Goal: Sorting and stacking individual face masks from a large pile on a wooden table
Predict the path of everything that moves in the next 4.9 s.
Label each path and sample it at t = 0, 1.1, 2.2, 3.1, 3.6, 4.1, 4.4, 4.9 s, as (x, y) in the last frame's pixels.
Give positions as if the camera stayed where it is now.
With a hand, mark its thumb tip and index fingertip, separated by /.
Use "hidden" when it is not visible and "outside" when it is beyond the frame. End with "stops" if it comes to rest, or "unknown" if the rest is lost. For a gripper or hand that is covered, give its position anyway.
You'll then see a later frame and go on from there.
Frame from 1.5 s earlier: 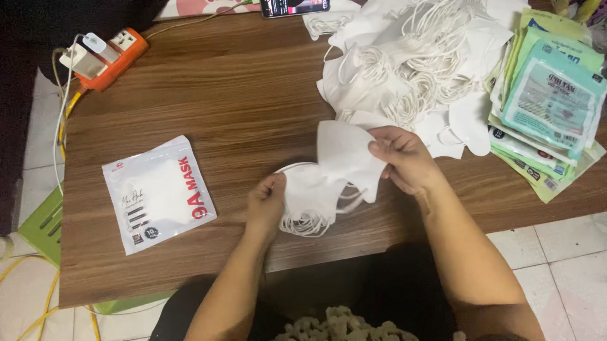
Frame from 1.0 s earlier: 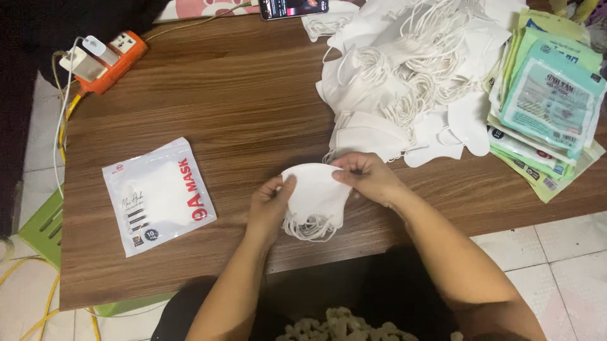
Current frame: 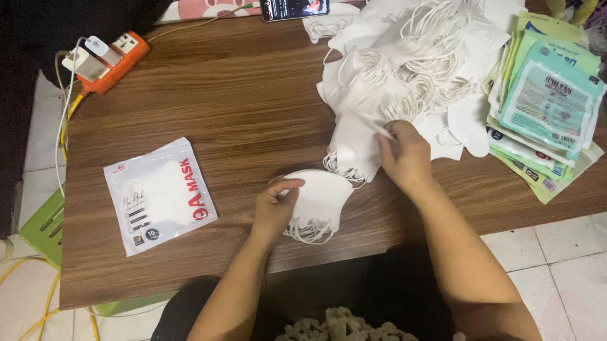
stack of white face masks: (316, 204) (316, 202) (314, 198) (314, 197) (305, 198) (315, 201) stops
white folded face mask: (362, 138) (319, 194) hidden hidden hidden hidden hidden hidden
white folded face mask: hidden (357, 146) (319, 186) (317, 187) hidden hidden hidden hidden
white folded face mask: hidden hidden (367, 135) (361, 140) (338, 186) (322, 190) stops
left hand: (299, 194)/(303, 187) (301, 183)/(303, 183) (296, 178)/(307, 176) (295, 180)/(302, 179) (293, 177)/(302, 176) (299, 182)/(307, 178) stops
right hand: (383, 135)/(384, 134) (373, 151)/(378, 131) (332, 171)/(333, 167) (374, 136)/(378, 129) (344, 173)/(343, 170) (334, 164)/(335, 157) (385, 150)/(394, 121) (394, 124)/(398, 121)

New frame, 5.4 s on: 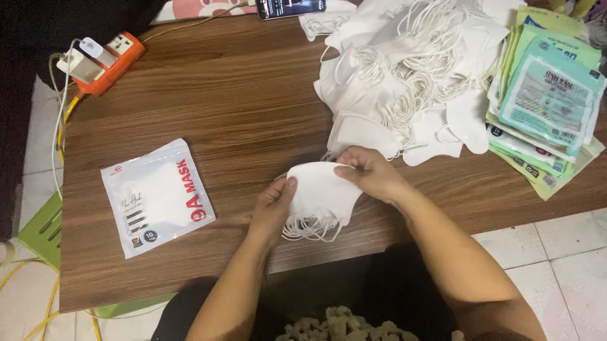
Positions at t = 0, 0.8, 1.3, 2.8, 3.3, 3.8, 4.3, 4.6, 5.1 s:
white folded face mask: (364, 134) (364, 134) (364, 134) (322, 194) (323, 196) (323, 198) (321, 194) (319, 189) hidden
white folded face mask: hidden hidden hidden hidden (350, 145) (350, 145) (355, 134) (356, 135) (326, 195)
left hand: (293, 180)/(302, 178) (299, 184)/(303, 179) (298, 187)/(302, 181) (299, 188)/(303, 187) (304, 188)/(307, 188) (302, 189)/(305, 189) (298, 184)/(298, 184) (290, 180)/(292, 177) (286, 177)/(295, 174)
right hand: (336, 171)/(336, 167) (375, 147)/(382, 130) (376, 147)/(381, 131) (350, 159)/(354, 145) (371, 146)/(375, 136) (372, 144)/(376, 134) (373, 135)/(381, 127) (377, 139)/(388, 132) (340, 185)/(340, 174)

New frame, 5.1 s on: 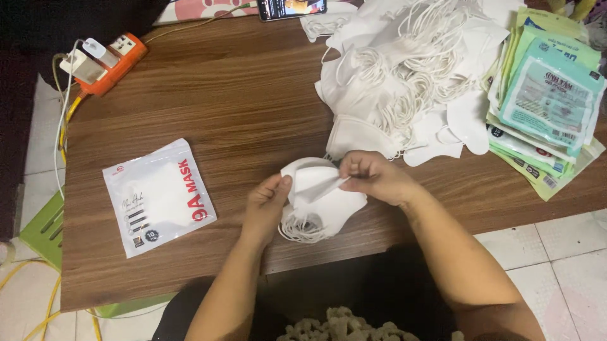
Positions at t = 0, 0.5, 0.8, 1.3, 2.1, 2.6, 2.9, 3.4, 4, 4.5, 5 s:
white folded face mask: (327, 197) (322, 198) (342, 185) (320, 198) stops
left hand: (287, 179)/(296, 175) (296, 183)/(305, 181) (282, 178)/(294, 179) (301, 186)/(302, 179) stops
right hand: (341, 186)/(341, 176) (336, 189)/(338, 180) (358, 162)/(364, 153) (331, 176)/(330, 168) (373, 145)/(376, 132) (376, 140)/(380, 133) (370, 144)/(376, 133) (371, 143)/(375, 132) (372, 139)/(375, 138) (369, 140)/(371, 139) (383, 131)/(388, 123)

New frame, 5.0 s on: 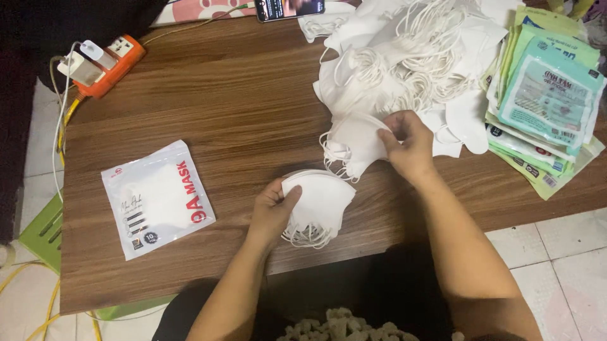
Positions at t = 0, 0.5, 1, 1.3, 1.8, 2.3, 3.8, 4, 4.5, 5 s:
white folded face mask: (358, 141) (369, 158) (328, 202) (325, 204) (338, 198) (326, 204) (328, 202) (329, 202) (325, 204) hidden
white folded face mask: hidden hidden (354, 143) (354, 143) (354, 143) (354, 143) (354, 143) (354, 143) (357, 155) (332, 198)
left hand: (301, 188)/(302, 181) (298, 192)/(305, 183) (296, 185)/(304, 185) (292, 185)/(300, 188) (288, 181)/(295, 191) (308, 196)/(296, 184) (305, 195)/(307, 195) (309, 195)/(311, 194) (304, 189)/(309, 194) (293, 187)/(304, 184)
right hand: (382, 131)/(388, 123) (392, 134)/(393, 122) (333, 180)/(329, 170) (330, 182)/(321, 173) (343, 174)/(341, 166) (321, 179)/(319, 172) (361, 151)/(364, 136) (364, 149)/(366, 134) (371, 140)/(372, 137) (335, 179)/(333, 176)

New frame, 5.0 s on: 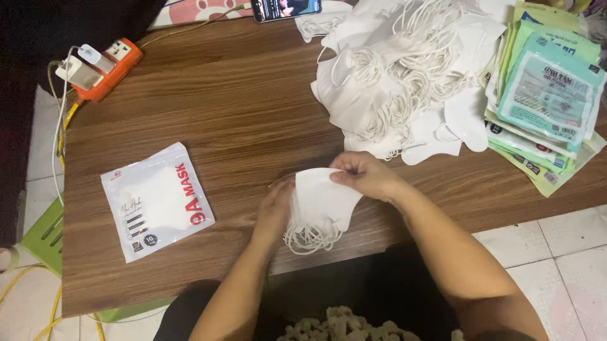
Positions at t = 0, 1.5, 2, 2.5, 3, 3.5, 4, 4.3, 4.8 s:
stack of white face masks: (315, 210) (348, 149) (342, 141) stops
white folded face mask: hidden hidden (332, 151) (305, 188) (300, 186) (291, 189) hidden hidden hidden
white folded face mask: hidden hidden hidden hidden (354, 157) (322, 196) (315, 200) (314, 200) (308, 193)
left hand: (290, 187)/(300, 184) (295, 185)/(292, 177) (281, 174)/(277, 161) (281, 177)/(290, 175) (276, 175)/(283, 173) (288, 179)/(299, 175) (292, 181)/(302, 176) (293, 181)/(302, 177) (287, 179)/(296, 177)
right hand: (332, 178)/(330, 175) (362, 149)/(372, 109) (351, 150)/(345, 145) (346, 149)/(349, 136) (362, 139)/(362, 135) (328, 175)/(325, 168) (320, 180)/(319, 172) (317, 181)/(316, 172) (367, 153)/(370, 133)

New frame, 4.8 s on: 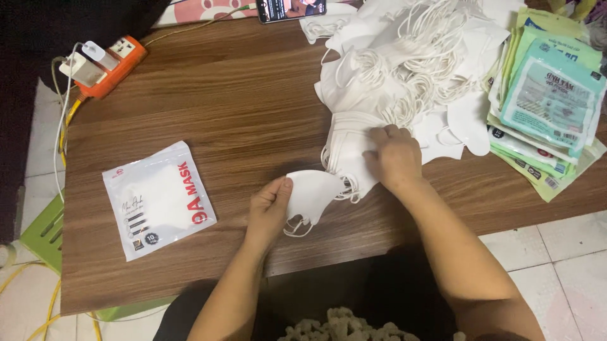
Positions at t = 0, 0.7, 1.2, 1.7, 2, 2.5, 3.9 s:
white folded face mask: (311, 194) (311, 193) (307, 191) (295, 187) (294, 191) hidden hidden
white folded face mask: (357, 161) (357, 161) (357, 161) (332, 198) (328, 208) (319, 206) (301, 187)
left hand: (290, 180)/(299, 178) (289, 178)/(298, 177) (286, 178)/(293, 176) (285, 178)/(293, 175) (289, 180)/(296, 176) (299, 184)/(304, 179) (280, 178)/(284, 173)
right hand: (369, 156)/(373, 135) (370, 155)/(373, 140) (368, 151)/(371, 146) (332, 179)/(331, 172) (325, 189)/(325, 180) (319, 187)/(320, 179) (356, 161)/(352, 159)

